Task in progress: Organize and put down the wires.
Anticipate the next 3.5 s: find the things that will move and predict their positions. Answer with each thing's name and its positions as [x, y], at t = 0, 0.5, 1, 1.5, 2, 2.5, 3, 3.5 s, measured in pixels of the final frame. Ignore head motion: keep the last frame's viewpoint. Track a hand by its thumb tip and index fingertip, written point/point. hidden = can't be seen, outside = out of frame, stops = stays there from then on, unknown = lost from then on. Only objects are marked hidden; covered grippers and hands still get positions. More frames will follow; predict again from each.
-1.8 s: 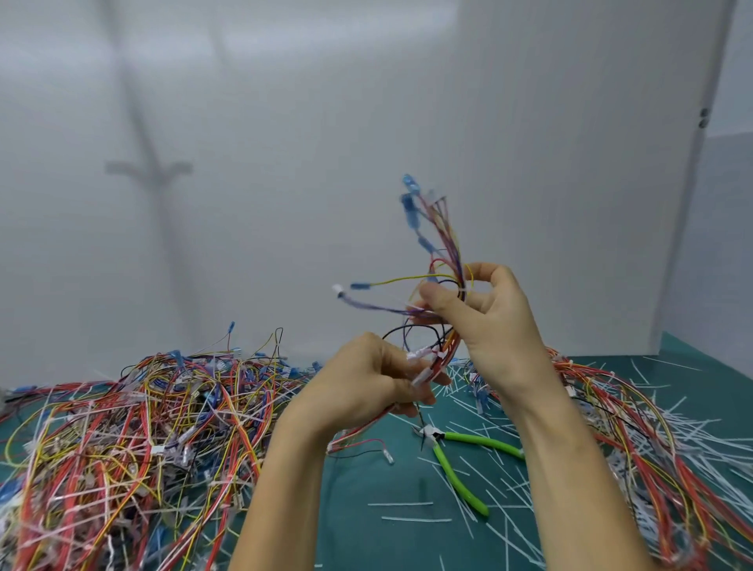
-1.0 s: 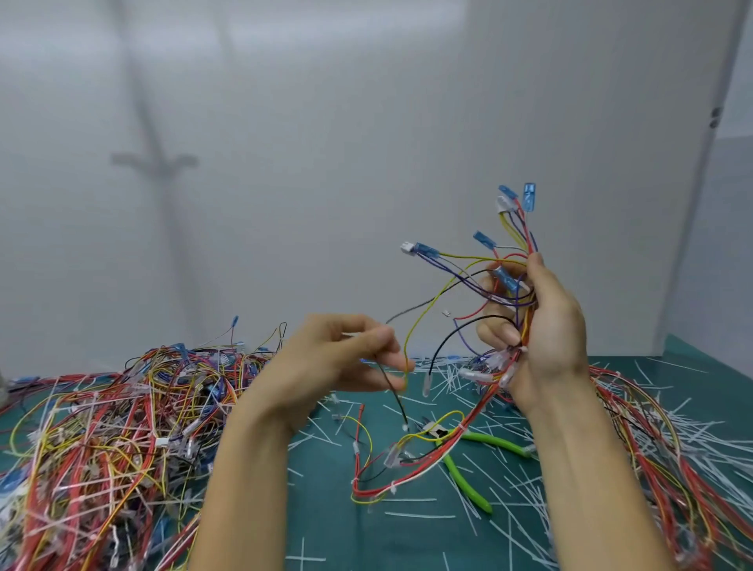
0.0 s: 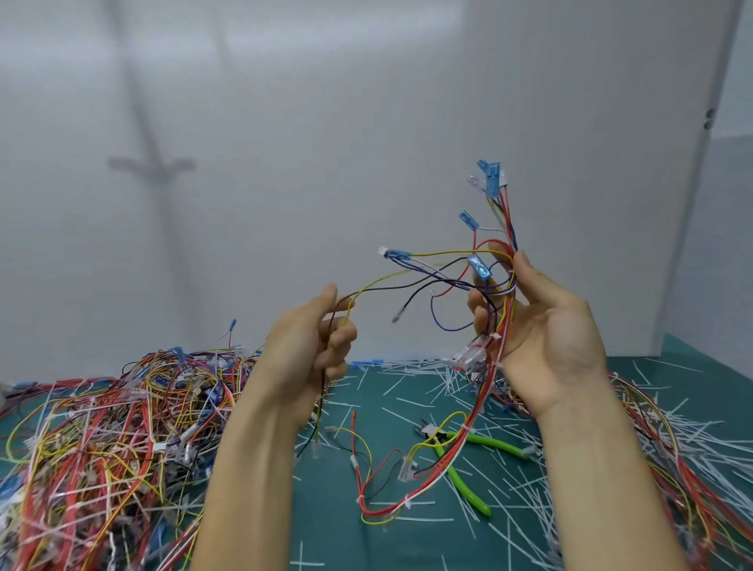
multicolored wire bundle: [499, 332] [469, 330] [424, 329] [376, 307] [422, 317] [449, 315] [439, 295] [436, 294]
left hand: [337, 287]/[351, 305] [446, 366]/[444, 344] [435, 348]/[434, 328] [376, 289]/[377, 284] [403, 319]/[404, 304] [412, 392]/[412, 402] [384, 310]/[392, 315] [385, 306]/[394, 303]
right hand: [509, 255]/[481, 251] [476, 257]/[453, 241] [440, 280]/[426, 266] [377, 367]/[368, 352] [420, 308]/[405, 304] [488, 271]/[471, 266] stops

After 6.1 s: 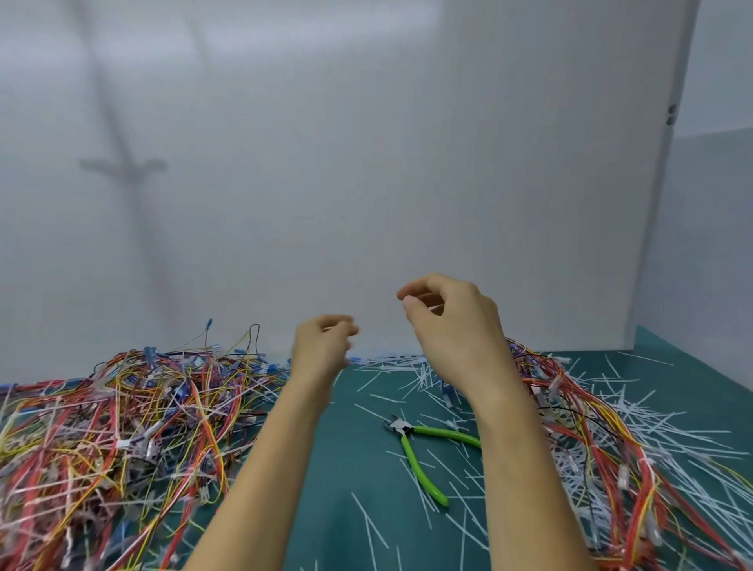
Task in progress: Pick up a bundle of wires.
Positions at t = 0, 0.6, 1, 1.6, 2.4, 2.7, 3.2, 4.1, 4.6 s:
multicolored wire bundle: hidden hidden [234, 404] [340, 341] [379, 329] [484, 313] [483, 312] [443, 312] [371, 321]
multicolored wire bundle: hidden hidden hidden [324, 421] [338, 468] [333, 470] [297, 436] [245, 433] hidden
left hand: [350, 326]/[358, 320] [212, 353]/[187, 380] [244, 378]/[232, 380] [356, 319]/[361, 285] [325, 353]/[323, 375] [345, 369]/[316, 392] [306, 405]/[288, 402] [296, 291]/[298, 293] [345, 283]/[350, 271]
right hand: [412, 293]/[396, 292] [386, 306]/[375, 311] [368, 317]/[360, 327] [337, 287]/[328, 295] [383, 264]/[366, 272] [503, 232]/[477, 232] [491, 232]/[463, 225] [451, 232]/[427, 224] [362, 309]/[344, 309]

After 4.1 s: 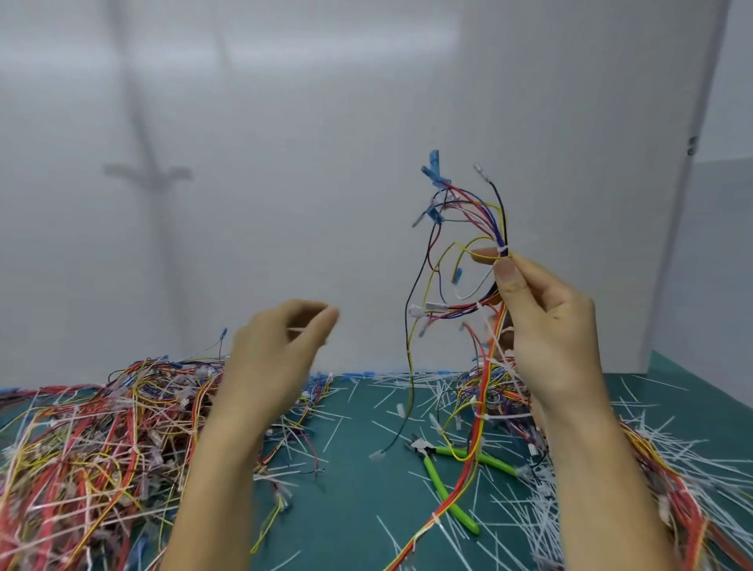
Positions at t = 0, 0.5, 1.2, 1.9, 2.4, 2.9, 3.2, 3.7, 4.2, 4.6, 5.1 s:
multicolored wire bundle: [494, 336] [418, 342] [443, 347] [483, 327] [452, 329] [409, 322] [392, 315] [430, 343] [464, 334] [444, 310] [425, 310]
left hand: [337, 307]/[335, 309] [392, 302]/[396, 290] [354, 309]/[357, 312] [370, 319]/[396, 336] [452, 367]/[430, 331] [426, 341]/[402, 288] [406, 322]/[379, 288] [449, 403]/[442, 388] [395, 437]/[383, 454] [374, 335]/[384, 343] [335, 312]/[337, 300]
right hand: [505, 255]/[479, 246] [409, 329]/[390, 328] [438, 310]/[424, 311] [496, 280]/[480, 280] [467, 277]/[448, 273] [439, 292]/[426, 274] [394, 360]/[391, 324] [431, 315]/[433, 298] [494, 278]/[502, 262] [503, 276]/[504, 259] [481, 280]/[488, 262]

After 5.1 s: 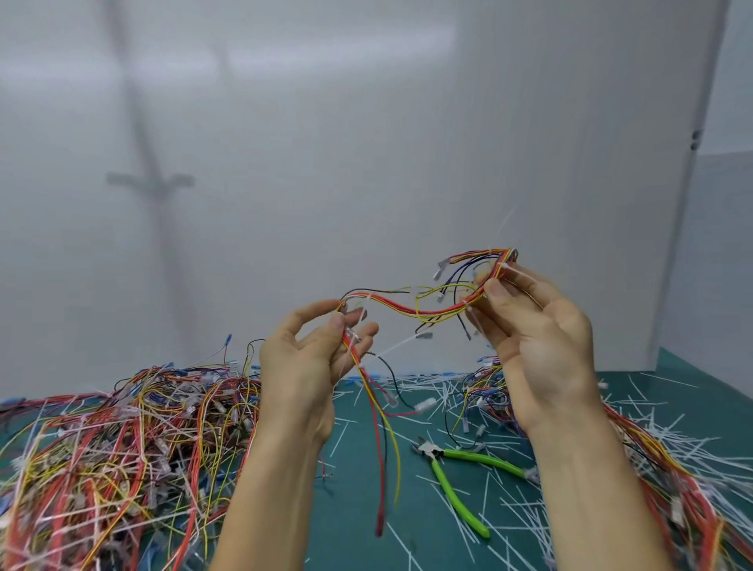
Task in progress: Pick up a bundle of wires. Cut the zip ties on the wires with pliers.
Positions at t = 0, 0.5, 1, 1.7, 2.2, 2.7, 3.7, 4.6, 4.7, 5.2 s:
multicolored wire bundle: [429, 313] [417, 314] [452, 339] [395, 383] [390, 385] [424, 395] [378, 400] [362, 398] [363, 399] [377, 401]
green-handled cutting pliers: [449, 470] [449, 470] [449, 470] [449, 470] [449, 470] [449, 470] [449, 469] [417, 307] [423, 299] [497, 283]
left hand: [340, 317]/[341, 305] [331, 315]/[334, 291] [379, 358]/[392, 341] [350, 301]/[385, 319] [399, 345]/[402, 327] [433, 362]/[452, 351] [355, 326]/[397, 322] [340, 301]/[351, 322] [343, 301]/[357, 324] [367, 333]/[402, 329]
right hand: [486, 283]/[492, 264] [468, 288]/[473, 264] [506, 278]/[508, 250] [398, 384]/[388, 366] [391, 379]/[388, 336] [413, 328]/[418, 336] [482, 445]/[473, 433] [447, 316]/[437, 291] [458, 309]/[447, 277] [528, 283]/[495, 276]

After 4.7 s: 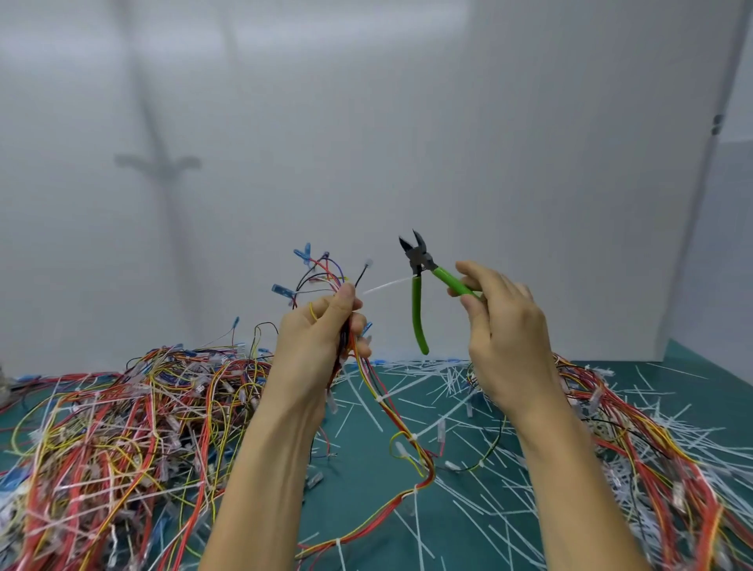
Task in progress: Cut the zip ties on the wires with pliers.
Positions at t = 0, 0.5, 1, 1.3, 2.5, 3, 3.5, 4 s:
multicolored wire bundle: [369, 379] [383, 382] [394, 364] [391, 362] [397, 364] [425, 353] [422, 351] [407, 338]
green-handled cutting pliers: [431, 280] [506, 265] [455, 305] [403, 326] [436, 329] [463, 305] [461, 310] [485, 296]
left hand: [350, 282]/[364, 305] [374, 315]/[409, 311] [367, 296]/[376, 295] [354, 288]/[360, 284] [377, 300]/[388, 301] [394, 327]/[399, 334] [407, 335]/[400, 320] [365, 313]/[370, 309]
right hand: [466, 293]/[455, 261] [538, 266]/[504, 259] [440, 321]/[420, 318] [401, 325]/[412, 352] [383, 330]/[408, 344] [411, 320]/[434, 316] [406, 317]/[431, 315] [455, 272]/[451, 299]

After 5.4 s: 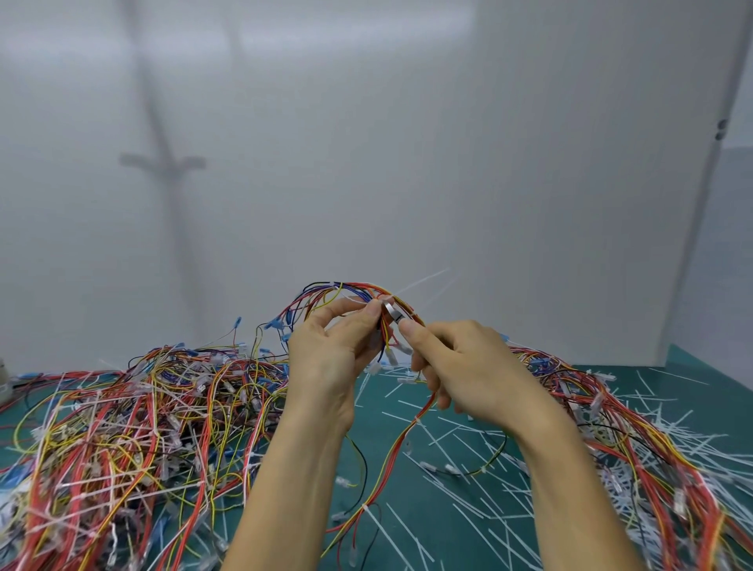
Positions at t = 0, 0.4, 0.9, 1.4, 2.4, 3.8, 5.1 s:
multicolored wire bundle: [406, 312] [405, 312] [410, 335] [399, 345] [385, 351] [399, 352] [397, 357]
green-handled cutting pliers: [400, 320] [399, 320] [437, 284] [436, 324] [399, 321] [434, 319] [444, 316]
left hand: [380, 303]/[366, 299] [382, 302]/[366, 299] [364, 297]/[361, 300] [386, 312]/[364, 293] [374, 294]/[346, 284] [379, 309]/[355, 312] [401, 326]/[401, 323]
right hand: [403, 315]/[416, 370] [399, 315]/[415, 374] [423, 288]/[430, 339] [398, 330]/[406, 340] [404, 317]/[406, 349] [399, 301]/[404, 338] [409, 302]/[405, 309]

